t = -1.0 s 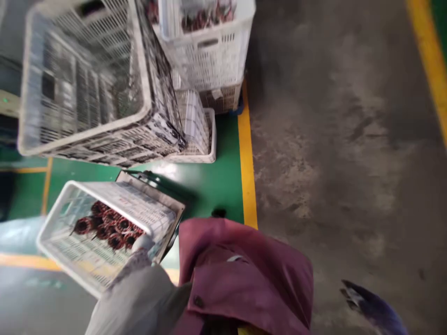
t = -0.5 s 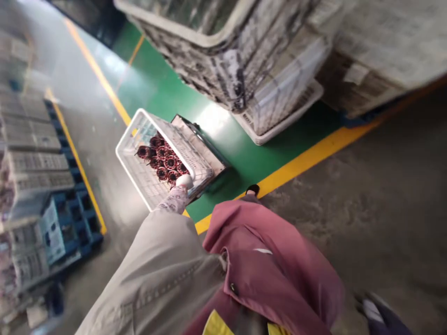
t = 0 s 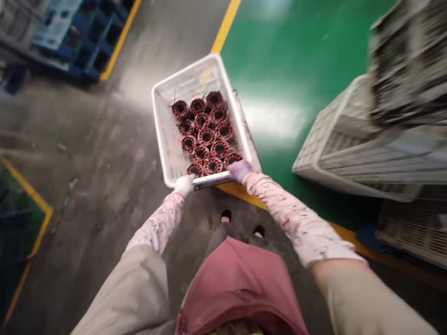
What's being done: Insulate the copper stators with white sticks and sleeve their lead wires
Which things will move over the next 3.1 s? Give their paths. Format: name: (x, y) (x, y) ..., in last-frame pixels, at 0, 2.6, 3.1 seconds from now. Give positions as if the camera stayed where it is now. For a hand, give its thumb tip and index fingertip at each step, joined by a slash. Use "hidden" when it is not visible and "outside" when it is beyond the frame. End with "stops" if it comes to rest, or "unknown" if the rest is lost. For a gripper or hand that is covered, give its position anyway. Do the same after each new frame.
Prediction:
white plastic crate of stators: (201, 123) outside outside
left hand: (199, 184)/(196, 179) outside outside
right hand: (232, 170)/(231, 168) outside outside

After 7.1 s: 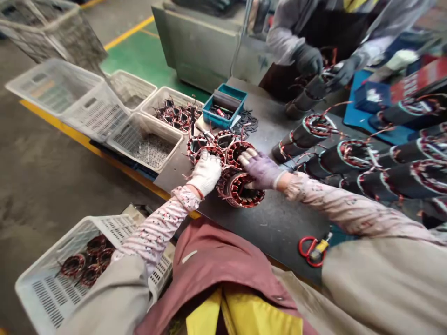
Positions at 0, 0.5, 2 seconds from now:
left hand: (214, 166)/(216, 160) (216, 171)/(217, 171) (218, 178)/(218, 173)
right hand: (244, 188)/(239, 160) (246, 188)/(241, 164) (253, 189)/(243, 171)

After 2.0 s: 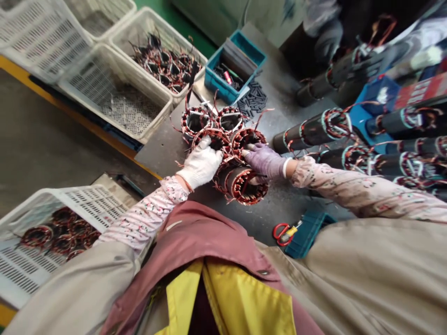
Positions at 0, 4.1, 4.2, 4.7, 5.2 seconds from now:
white plastic crate of stators: (59, 237) (46, 250) (47, 247) (61, 237) hidden
copper-wound stator ring: (212, 145) (88, 289) (84, 280) (71, 244) hidden
left hand: (214, 165)/(215, 159) (86, 289)/(93, 284) (85, 281)/(89, 277) (89, 239)/(85, 243) (82, 259)/(86, 260)
right hand: (248, 180)/(241, 158) (83, 212)/(77, 199) (91, 215)/(85, 202) (113, 218)/(110, 211) unknown

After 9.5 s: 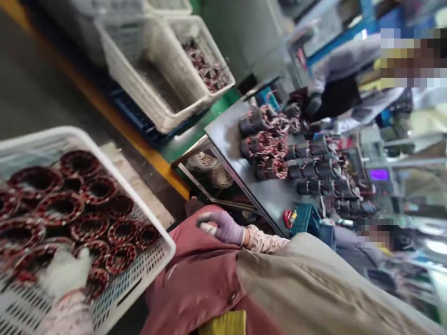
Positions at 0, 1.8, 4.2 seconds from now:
copper-wound stator ring: hidden (270, 161) (90, 264)

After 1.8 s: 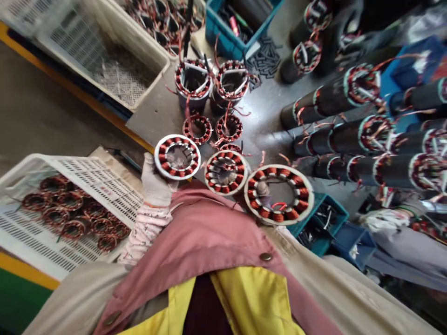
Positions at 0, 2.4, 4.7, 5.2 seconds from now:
copper-wound stator ring: (177, 157) (96, 234) hidden hidden
copper-wound stator ring: hidden hidden (104, 241) (105, 267)
left hand: (147, 149)/(165, 149) (103, 231)/(106, 225) (83, 257)/(90, 242) (93, 286)/(94, 272)

